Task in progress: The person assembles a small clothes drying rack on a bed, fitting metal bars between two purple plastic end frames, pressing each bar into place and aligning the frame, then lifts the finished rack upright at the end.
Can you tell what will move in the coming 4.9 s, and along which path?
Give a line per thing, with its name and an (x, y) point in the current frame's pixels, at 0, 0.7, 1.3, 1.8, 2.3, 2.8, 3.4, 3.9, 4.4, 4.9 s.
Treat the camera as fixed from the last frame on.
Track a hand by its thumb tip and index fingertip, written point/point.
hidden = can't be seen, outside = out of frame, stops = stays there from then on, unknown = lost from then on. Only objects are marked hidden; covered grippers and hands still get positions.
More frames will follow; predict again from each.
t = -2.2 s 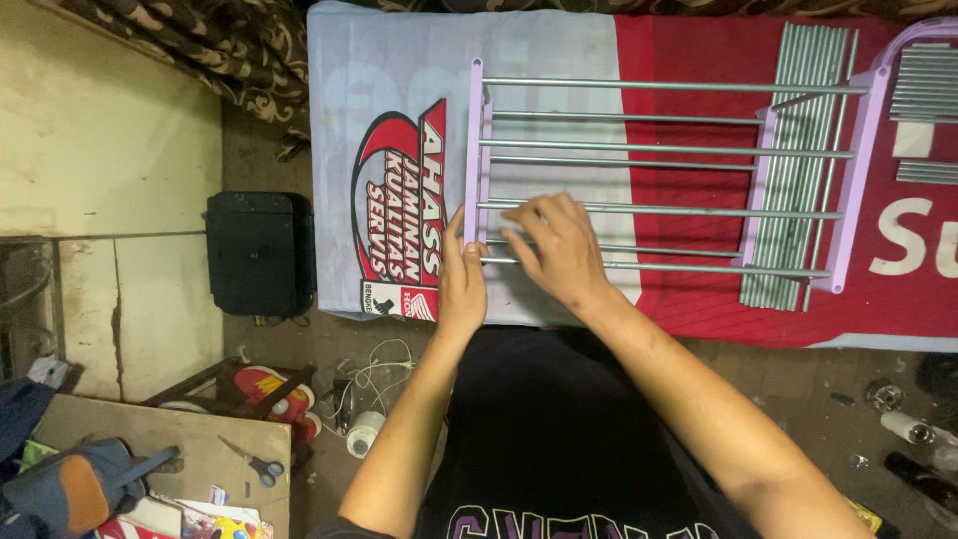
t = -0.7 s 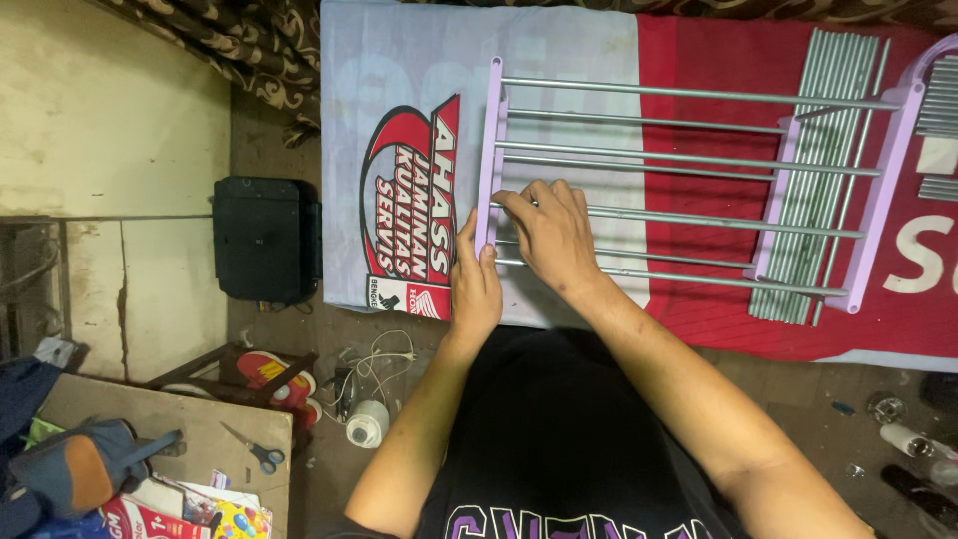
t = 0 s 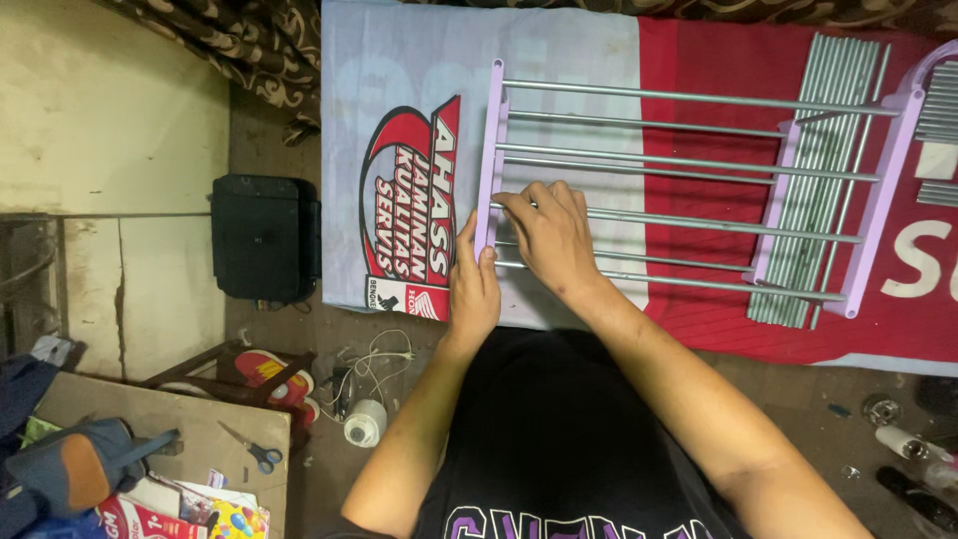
left hand: (484, 249)/(471, 213) (486, 251)/(472, 214) (486, 251)/(474, 214) (509, 269)/(472, 214) (507, 267)/(471, 215) (512, 267)/(476, 215) (516, 269)/(478, 215) (515, 267)/(478, 216) (511, 267)/(476, 217) (505, 264)/(473, 216)
right hand: (510, 217)/(495, 196) (509, 218)/(498, 197) (511, 216)/(496, 196) (526, 268)/(526, 248) (541, 276)/(535, 260) (541, 278)/(535, 262) (541, 276)/(541, 263) (532, 275)/(540, 263) (693, 236)/(714, 227) (857, 266)/(868, 244)

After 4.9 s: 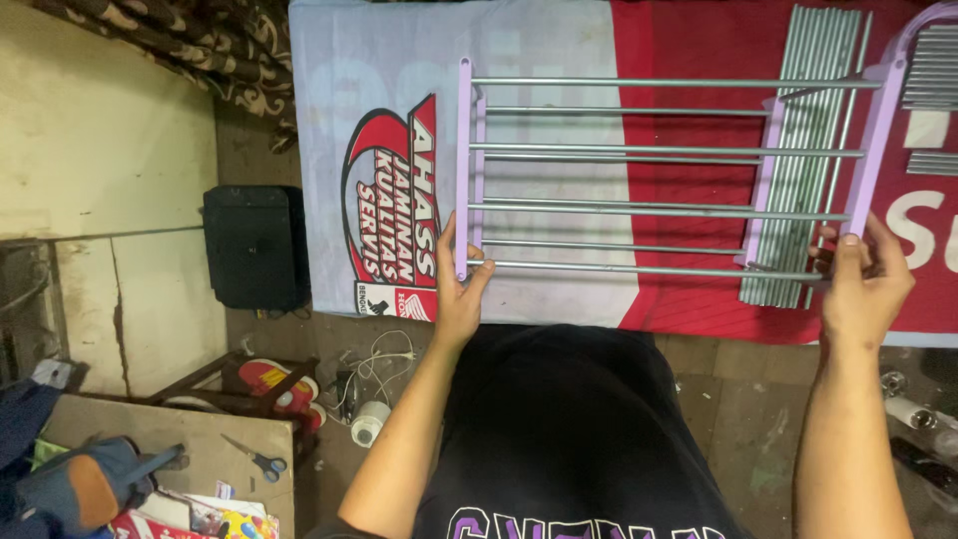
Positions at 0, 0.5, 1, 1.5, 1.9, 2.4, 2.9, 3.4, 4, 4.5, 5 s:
purple and metal drying rack: (659, 177) (659, 176) (645, 182) (629, 185) (631, 186) (641, 187) (630, 173) (596, 77) (677, 156) (624, 135) (651, 146)
left hand: (491, 262)/(456, 215) (488, 261)/(456, 216) (426, 165)/(418, 121) (427, 135)/(431, 94) (433, 138)/(433, 94) (399, 209)/(419, 154) (432, 202)/(434, 152) (638, 182)/(603, 143) (612, 201)/(636, 98) (614, 200)/(627, 104) (500, 200)/(446, 97)
right hand: (849, 241)/(859, 218) (832, 238)/(858, 206) (920, 175)/(898, 146) (901, 131)/(871, 91) (896, 131)/(864, 93) (935, 205)/(882, 156) (860, 207)/(836, 168) (686, 205)/(663, 192) (758, 250)/(833, 84) (696, 231)/(699, 194) (947, 160)/outside

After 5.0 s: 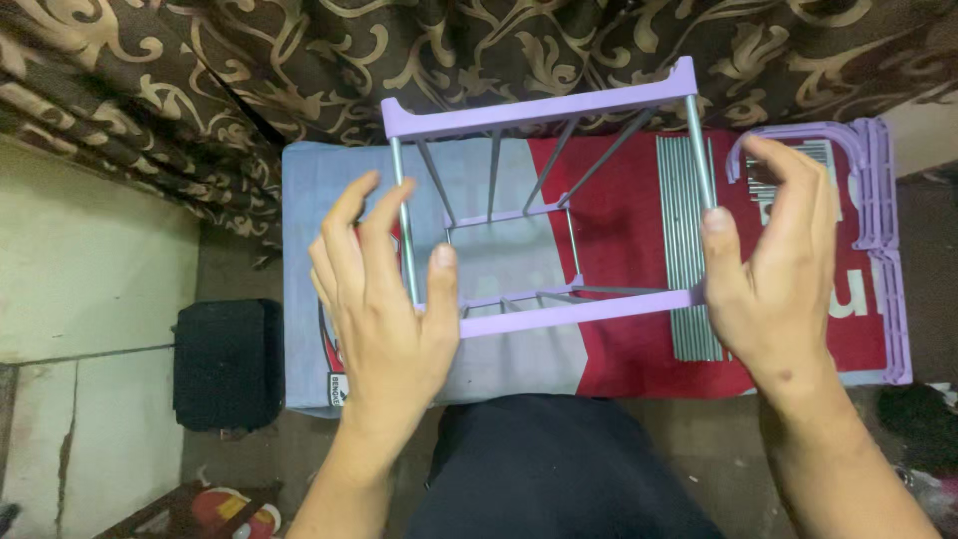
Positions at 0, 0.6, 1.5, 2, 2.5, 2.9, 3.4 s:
purple and metal drying rack: (536, 217) (532, 219) (544, 236) (536, 223) stops
left hand: (443, 260)/(402, 195) (462, 242)/(385, 174) (515, 173)/(511, 125) (488, 63)/(460, 105) (441, 80)/(428, 87) (413, 308)/(438, 278) (417, 299)/(440, 314)
right hand: (709, 213)/(748, 152) (677, 211)/(731, 141) (649, 116)/(660, 76) (579, 51)/(607, 81) outside (731, 240)/(683, 207) (705, 238)/(676, 203)

